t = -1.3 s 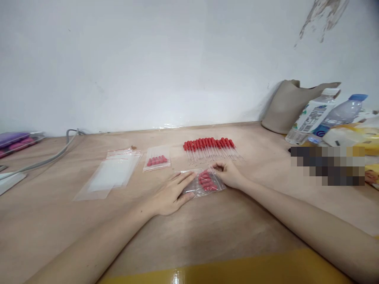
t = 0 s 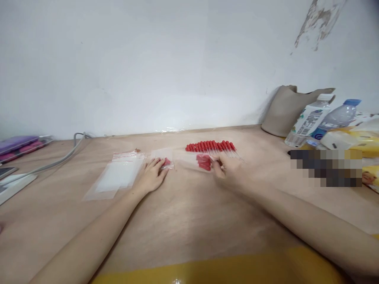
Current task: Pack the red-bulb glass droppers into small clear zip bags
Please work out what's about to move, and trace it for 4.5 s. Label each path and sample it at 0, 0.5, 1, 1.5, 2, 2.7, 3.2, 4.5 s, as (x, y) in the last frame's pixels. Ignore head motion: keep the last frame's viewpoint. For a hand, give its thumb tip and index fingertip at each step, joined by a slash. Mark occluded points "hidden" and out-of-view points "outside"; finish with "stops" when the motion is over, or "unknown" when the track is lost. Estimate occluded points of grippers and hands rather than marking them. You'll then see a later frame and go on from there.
clear zip bag of red droppers: (195, 162) (171, 158) (174, 157) stops
small clear zip bag: (113, 177) (113, 177) (112, 177) (149, 178) (191, 180) (196, 181) (196, 182) (201, 181)
red-bulb glass dropper: hidden hidden hidden hidden hidden (226, 158) (220, 162) (209, 184)
left hand: (167, 168)/(165, 160) (158, 163)/(158, 157) (136, 162)/(134, 157) unknown
right hand: (213, 160)/(210, 163) (171, 163)/(172, 163) (207, 168)/(206, 171) (218, 152)/(217, 154) (214, 151)/(215, 152) (222, 158)/(225, 148) (215, 163)/(222, 151) (219, 184)/(214, 182)

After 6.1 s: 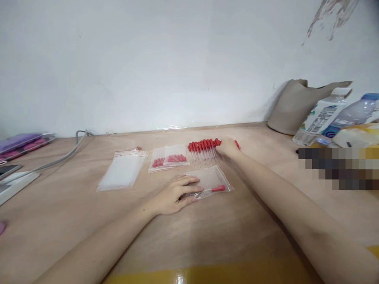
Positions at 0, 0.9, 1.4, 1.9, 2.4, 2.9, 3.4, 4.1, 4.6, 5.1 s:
red-bulb glass dropper: hidden (231, 163) (221, 180) (214, 181) (210, 184) (210, 187) stops
red-bulb glass dropper: hidden hidden hidden hidden hidden hidden (234, 147) (235, 161) (225, 174) (216, 180)
left hand: (196, 199)/(204, 190) (196, 199)/(204, 183) (196, 198)/(204, 182) (197, 198)/(204, 182) (197, 198)/(203, 184) (196, 198)/(205, 186) unknown
right hand: (219, 148)/(218, 148) (230, 161)/(235, 155) (230, 182)/(224, 177) (224, 182)/(219, 180) (221, 180)/(221, 183) (235, 155)/(235, 157) (230, 146)/(231, 149) (229, 159)/(237, 148) (231, 172)/(233, 169) (225, 179)/(225, 177)

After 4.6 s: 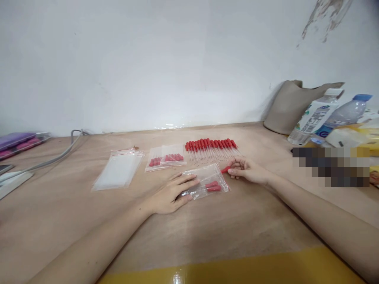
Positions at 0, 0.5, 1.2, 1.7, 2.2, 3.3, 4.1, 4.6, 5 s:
red-bulb glass dropper: (221, 173) (213, 179) (205, 183) stops
red-bulb glass dropper: hidden hidden hidden (233, 150) (230, 155) (216, 171) (203, 179) stops
left hand: (191, 196)/(201, 181) (191, 196)/(201, 181) (193, 197)/(201, 180) (192, 197)/(198, 185) (193, 197)/(199, 183) (192, 196)/(200, 180) (193, 197)/(201, 179) (192, 196)/(198, 182) (192, 198)/(195, 187)
right hand: (228, 171)/(229, 168) (221, 178)/(222, 176) (220, 166)/(218, 162) (229, 148)/(232, 149) (227, 149)/(233, 146) (221, 170)/(221, 168) (214, 173)/(214, 176) (231, 146)/(231, 145) (235, 146)/(237, 143)

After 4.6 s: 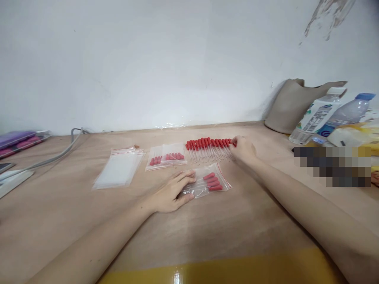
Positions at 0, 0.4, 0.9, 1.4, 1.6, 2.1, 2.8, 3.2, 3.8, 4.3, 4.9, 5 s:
small clear zip bag: (206, 180) (207, 180) (207, 180) (206, 180) (206, 180) (205, 180) (205, 180) (205, 181) (206, 180) (211, 166) (173, 154) (174, 154)
red-bulb glass dropper: (209, 189) (209, 189) (209, 189) (209, 189) (209, 189) (209, 189) (209, 189) (209, 189) (209, 189) (214, 174) hidden hidden
red-bulb glass dropper: (207, 185) (207, 185) (207, 185) (207, 185) (207, 185) (207, 185) (207, 185) (207, 185) (207, 185) (212, 171) hidden hidden
red-bulb glass dropper: (206, 181) (206, 181) (206, 181) (206, 181) (206, 181) (206, 181) (206, 181) (206, 181) (206, 181) (211, 168) hidden hidden
red-bulb glass dropper: (203, 178) (203, 178) (203, 178) (203, 178) (203, 178) (203, 178) (203, 178) (203, 178) (203, 178) (209, 165) hidden hidden
red-bulb glass dropper: hidden (238, 145) (238, 147) (236, 146) (233, 154) (218, 165) (213, 172) (204, 175) (202, 175) (208, 162) hidden hidden
left hand: (192, 195)/(198, 181) (193, 197)/(195, 186) (192, 196)/(196, 185) (193, 196)/(197, 184) (192, 196)/(197, 182) (193, 196)/(200, 176) (194, 196)/(200, 175) (193, 195)/(200, 175) (193, 196)/(202, 180) (181, 173)/(186, 161) (160, 163)/(168, 159) (157, 164)/(165, 156)
right hand: (232, 145)/(232, 144) (235, 145)/(237, 142) (234, 148)/(237, 150) (234, 144)/(242, 134) (230, 151)/(238, 142) (225, 160)/(227, 160) (216, 171)/(215, 168) (215, 168)/(217, 169) (214, 167)/(217, 166) (222, 156)/(220, 156) (180, 151)/(181, 149) (177, 154)/(176, 153)

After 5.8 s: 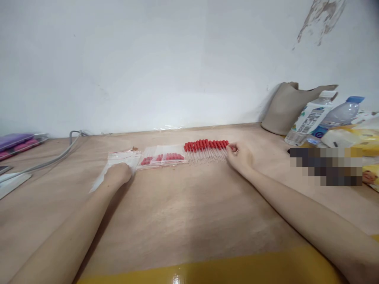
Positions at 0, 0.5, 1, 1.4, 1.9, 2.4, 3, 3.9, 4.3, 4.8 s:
small clear zip bag: (115, 167) (176, 171) (195, 183) (197, 184) (197, 183) (195, 183) (194, 183) (198, 180) stops
red-bulb glass dropper: (232, 150) (235, 151) (243, 144) (227, 161) (214, 172) (208, 183) (203, 187) (201, 189) stops
left hand: (136, 164)/(134, 159) (185, 177)/(190, 167) (189, 193)/(191, 178) (191, 194)/(193, 176) (192, 192)/(193, 175) (193, 193)/(195, 176) (194, 195)/(195, 176) (191, 194)/(196, 185) stops
right hand: (229, 148)/(229, 148) (232, 149)/(234, 152) (242, 138)/(238, 142) (223, 157)/(231, 148) (219, 164)/(218, 163) (212, 180)/(213, 176) (207, 176)/(209, 185) (211, 179)/(215, 180) (227, 152)/(227, 152) (225, 146)/(230, 148)

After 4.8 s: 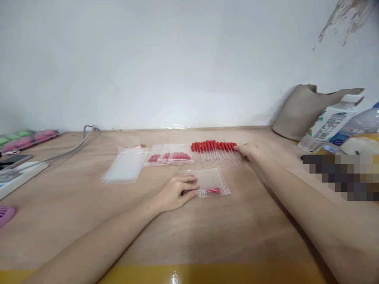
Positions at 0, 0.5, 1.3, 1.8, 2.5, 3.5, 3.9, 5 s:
red-bulb glass dropper: (239, 151) (235, 157) (225, 173) (208, 183) (208, 187) stops
red-bulb glass dropper: hidden (239, 153) (239, 153) (239, 153) (240, 152) (234, 167) (229, 171) (207, 183)
left hand: (197, 193)/(202, 186) (196, 192)/(202, 186) (198, 193)/(203, 179) stops

